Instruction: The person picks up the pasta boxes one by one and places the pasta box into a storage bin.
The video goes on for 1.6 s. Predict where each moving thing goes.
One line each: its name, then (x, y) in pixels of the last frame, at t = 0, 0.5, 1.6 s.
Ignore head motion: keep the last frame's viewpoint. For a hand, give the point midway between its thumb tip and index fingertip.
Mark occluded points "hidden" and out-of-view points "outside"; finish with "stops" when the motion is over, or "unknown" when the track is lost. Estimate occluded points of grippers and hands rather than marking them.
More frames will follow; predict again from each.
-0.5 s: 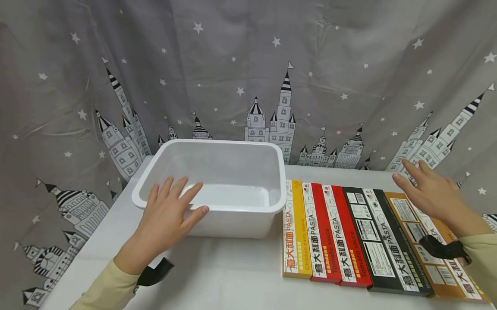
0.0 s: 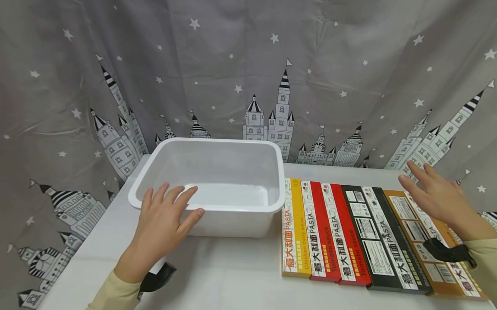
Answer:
right hand: (396, 167) (394, 169) (398, 177)

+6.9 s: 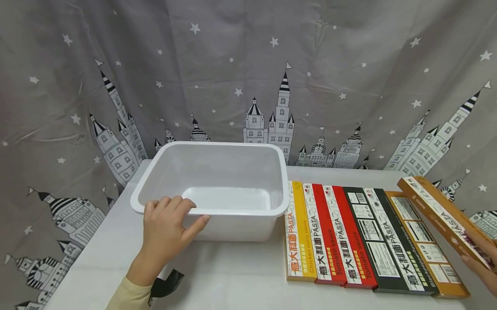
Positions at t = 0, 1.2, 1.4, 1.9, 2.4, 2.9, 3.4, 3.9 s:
orange pasta box with white PASTA stripe: (448, 220) (352, 162) (345, 158) (313, 149) (282, 153) (253, 159) (231, 169) (224, 173)
right hand: (456, 239) (360, 180) (354, 175) (329, 165) (296, 166) (268, 168) (241, 175) (229, 175)

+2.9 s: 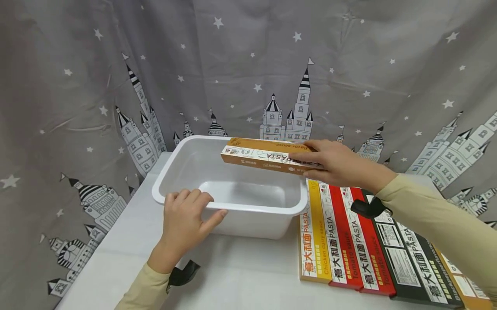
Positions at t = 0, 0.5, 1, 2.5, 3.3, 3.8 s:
orange pasta box with white PASTA stripe: (271, 157) (248, 166) (241, 169) (233, 175) (237, 178) (238, 179)
right hand: (287, 166) (258, 172) (246, 171) (239, 176) (242, 179) (247, 178)

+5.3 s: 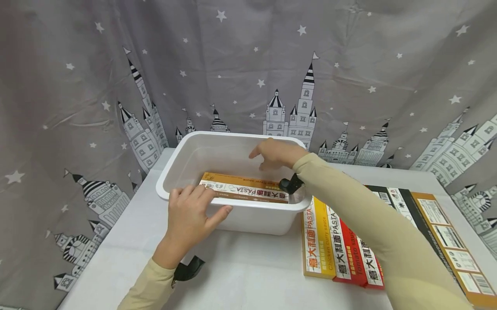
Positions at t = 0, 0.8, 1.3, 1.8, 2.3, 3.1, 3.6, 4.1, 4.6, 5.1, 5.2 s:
orange pasta box with white label panels: (449, 245) (449, 245) (449, 245) (449, 245) (449, 245) (457, 236) (460, 242) (469, 254) (467, 251) (463, 244) (463, 245)
right hand: (247, 163) (342, 154) (407, 189) (439, 227) (441, 242) (439, 247) (444, 261) (447, 281) (442, 276) (441, 270) (443, 271)

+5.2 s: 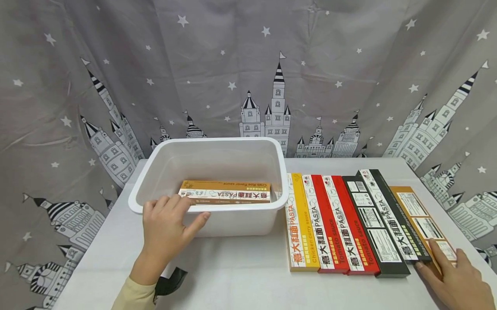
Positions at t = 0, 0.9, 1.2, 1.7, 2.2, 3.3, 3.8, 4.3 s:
orange pasta box with white label panels: (427, 230) (431, 235) (432, 234) (431, 233) (437, 221) (362, 152) (306, 135) (264, 142)
right hand: (418, 254) (425, 262) (426, 262) (428, 261) (441, 231) (372, 171) (321, 153) (280, 152)

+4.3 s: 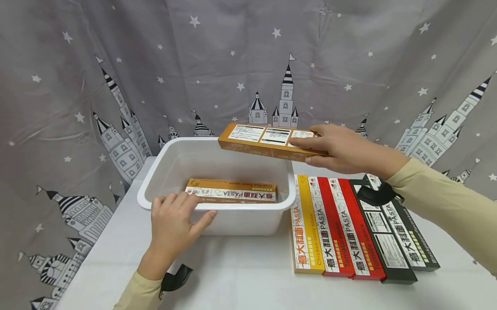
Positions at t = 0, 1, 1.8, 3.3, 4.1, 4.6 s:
orange pasta box with white label panels: (273, 142) (225, 162) (218, 168) (221, 173) (223, 174) (225, 176)
right hand: (288, 152) (234, 165) (221, 171) (227, 176) (230, 177) (232, 178)

